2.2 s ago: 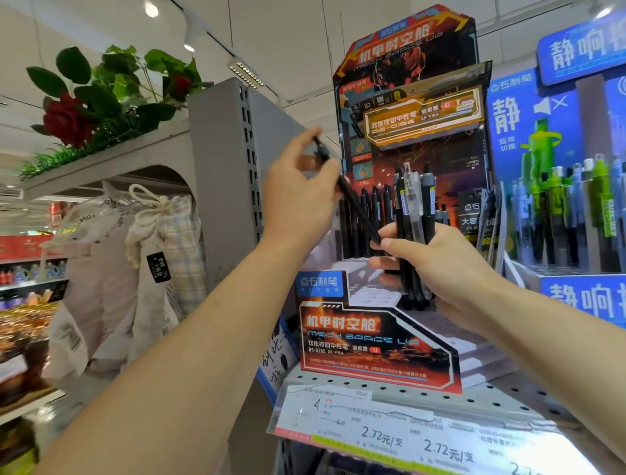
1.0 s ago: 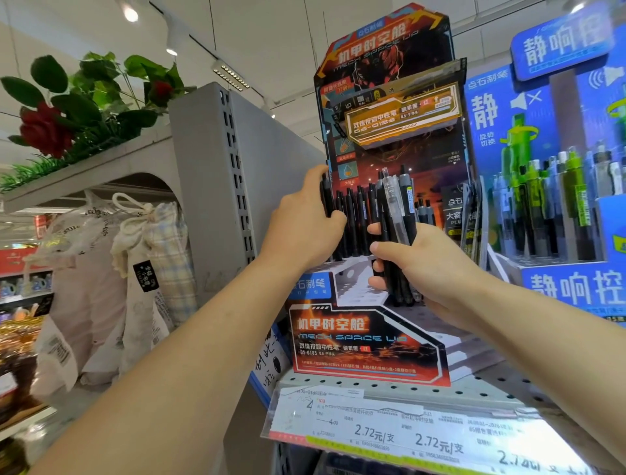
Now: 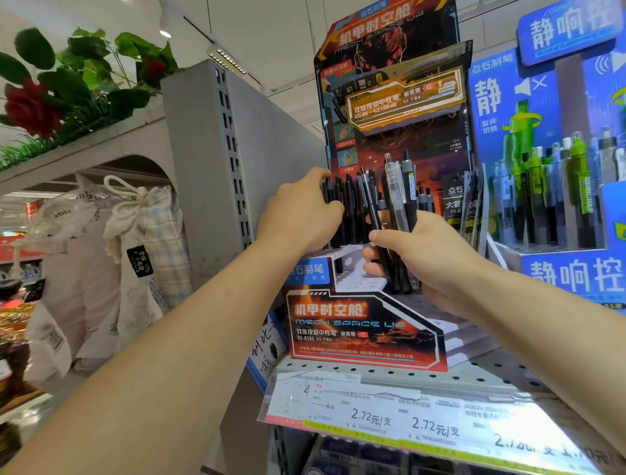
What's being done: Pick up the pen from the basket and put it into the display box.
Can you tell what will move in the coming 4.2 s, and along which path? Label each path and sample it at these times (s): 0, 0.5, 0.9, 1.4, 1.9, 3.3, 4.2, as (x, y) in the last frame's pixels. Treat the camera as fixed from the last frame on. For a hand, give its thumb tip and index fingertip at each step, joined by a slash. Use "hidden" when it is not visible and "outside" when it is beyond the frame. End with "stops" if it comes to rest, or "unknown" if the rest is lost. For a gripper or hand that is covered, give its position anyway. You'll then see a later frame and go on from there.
bunch of black and clear pens: (396, 221) (399, 220) (408, 217) (406, 217) (400, 218) (398, 222) (392, 216)
black retractable pen: (375, 220) (368, 220) (340, 192) (332, 199) (328, 202) (342, 208) hidden
left hand: (334, 198)/(329, 164) (360, 171)/(350, 158) (331, 160)/(314, 128) (330, 162)/(322, 132) (323, 164)/(311, 140) (344, 201)/(342, 169) (363, 179)/(354, 157)
right hand: (367, 232)/(367, 225) (364, 232)/(366, 220) (377, 226)/(374, 222) (385, 227)/(386, 217) (380, 227)/(391, 199) (376, 233)/(377, 212) (363, 216)/(361, 215)

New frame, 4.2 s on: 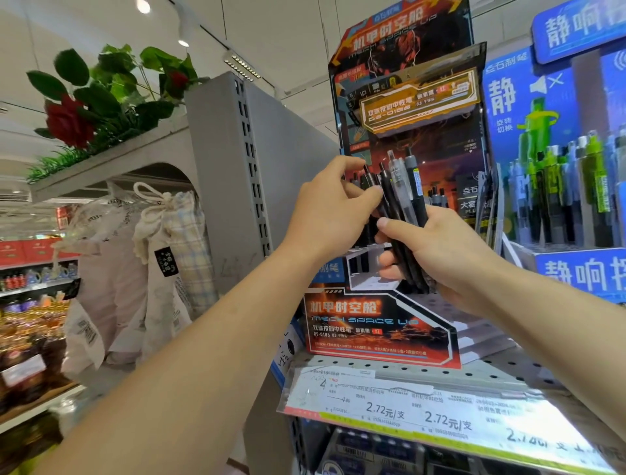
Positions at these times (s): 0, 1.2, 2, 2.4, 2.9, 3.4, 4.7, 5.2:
bunch of black and clear pens: (405, 215) (410, 222) (407, 225) (408, 223) (409, 217) (417, 219) (406, 227) (407, 224)
black retractable pen: (381, 208) (329, 203) (334, 217) (335, 218) hidden hidden hidden hidden
black retractable pen: hidden hidden (392, 226) (390, 222) (384, 216) (338, 194) (346, 207) (347, 213)
left hand: (375, 180)/(366, 159) (328, 177)/(323, 143) (329, 200)/(326, 174) (341, 191)/(324, 156) (369, 178)/(371, 166) (322, 150)/(309, 131) (341, 179)/(343, 174) (340, 167)/(346, 161)
right hand: (376, 217)/(374, 215) (387, 213)/(390, 205) (387, 227)/(386, 219) (386, 222)/(383, 224) (379, 212)/(373, 212) (390, 215)/(383, 218) (389, 232)/(386, 234) (392, 223)/(387, 231)

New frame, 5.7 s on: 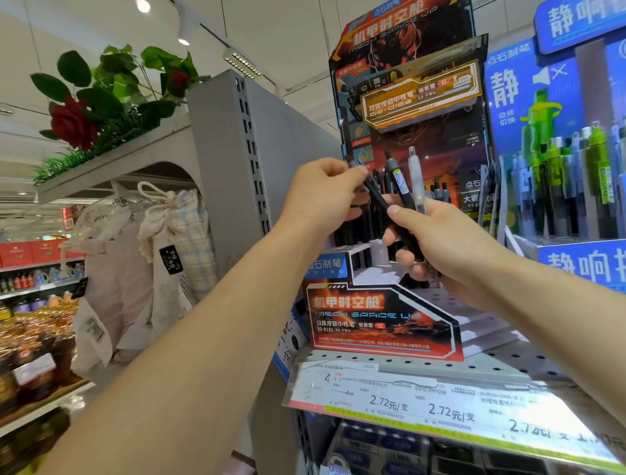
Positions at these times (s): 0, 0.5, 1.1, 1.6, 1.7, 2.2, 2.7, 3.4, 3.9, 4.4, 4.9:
bunch of black and clear pens: (411, 208) (413, 208) (410, 213) (410, 213) (409, 213) (400, 217) (397, 218) hidden hidden hidden hidden
black retractable pen: (388, 214) (340, 178) (346, 195) (352, 202) (351, 202) hidden hidden hidden hidden hidden hidden
black retractable pen: (403, 194) (402, 200) (404, 209) (404, 209) (403, 209) (392, 211) (390, 218) (324, 188) (331, 205) (330, 205) hidden
clear gray pen: (419, 194) (419, 196) (415, 204) (413, 201) (412, 201) (403, 211) (403, 216) (402, 221) (402, 225) (396, 230) (389, 229)
left hand: (361, 167)/(363, 174) (323, 136)/(318, 131) (345, 163)/(338, 139) (356, 174)/(355, 159) (355, 175)/(354, 161) (354, 174)/(355, 156) (377, 177)/(366, 148) (323, 162)/(317, 129) (332, 191)/(327, 159) (340, 191)/(323, 151) (373, 178)/(366, 170)
right hand: (388, 203)/(379, 203) (386, 210)/(390, 224) (396, 203)/(383, 205) (397, 210)/(381, 209) (398, 211)/(380, 209) (390, 218)/(377, 213) (383, 215)/(369, 213) (391, 210)/(370, 205) (393, 228)/(369, 207) (389, 224)/(368, 210) (374, 225)/(368, 204)

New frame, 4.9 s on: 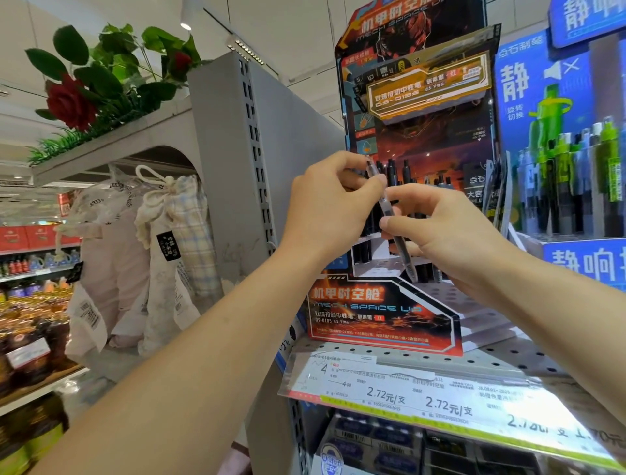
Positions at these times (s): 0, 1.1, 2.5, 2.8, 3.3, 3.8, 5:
clear gray pen: (392, 220) (338, 177) (329, 200) (329, 200) hidden hidden hidden
left hand: (378, 169)/(370, 160) (333, 137)/(328, 109) (345, 189)/(337, 152) outside unknown
right hand: (377, 216)/(371, 195) (346, 272)/(346, 227) (424, 293)/(435, 238) outside unknown

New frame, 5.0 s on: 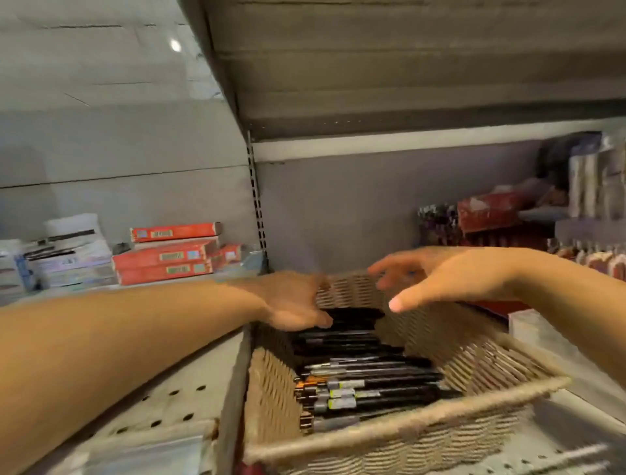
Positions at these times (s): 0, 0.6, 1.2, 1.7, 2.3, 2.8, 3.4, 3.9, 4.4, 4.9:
black retractable pen: hidden hidden (376, 294) (384, 287) (388, 282) (390, 279) (395, 290) hidden hidden hidden
black retractable pen: hidden hidden hidden (358, 324) (365, 308) (372, 286) (378, 284) hidden hidden hidden
black retractable pen: hidden hidden (333, 314) (333, 314) (333, 314) (333, 314) (327, 321) (353, 314) (371, 293) (378, 293)
left hand: (336, 319)/(338, 289) (328, 334)/(328, 321) (372, 291)/(364, 298) (348, 340)/(363, 327) (353, 293)/(362, 290) (370, 275)/(370, 258) (327, 339)/(330, 319) (344, 315)/(352, 304) (377, 290)/(374, 279) (351, 312)/(354, 310)
right hand: (387, 305)/(365, 271) (356, 302)/(339, 278) (366, 305)/(353, 289) (366, 294)/(365, 298) (376, 287)/(353, 277) (370, 293)/(361, 297) (368, 299)/(375, 298) (365, 302)/(369, 300) (364, 301)/(378, 297) (368, 299)/(382, 302)

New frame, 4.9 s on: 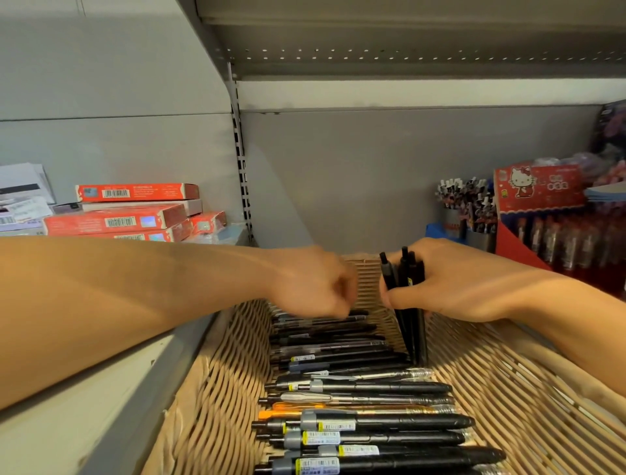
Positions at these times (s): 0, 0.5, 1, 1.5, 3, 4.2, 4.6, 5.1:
black retractable pen: hidden hidden (347, 338) (384, 303) hidden hidden hidden hidden
translucent gray pen: hidden hidden hidden hidden (382, 307) (391, 287) (390, 274) (389, 270)
black retractable pen: hidden hidden hidden (333, 336) (333, 336) (356, 330) (375, 305) (393, 305)
left hand: (351, 310)/(355, 306) (317, 347)/(319, 332) (320, 343)/(314, 337) (381, 296)/(380, 280) (376, 293)/(381, 262) (334, 325)/(317, 330) (378, 291)/(376, 280) (372, 294)/(373, 279)
right hand: (375, 295)/(394, 300) (370, 293)/(383, 303) (369, 294)/(382, 303) (370, 302)/(373, 296) (370, 295)/(378, 285) (380, 313)/(388, 314) (367, 298)/(388, 305) (371, 300)/(378, 297)

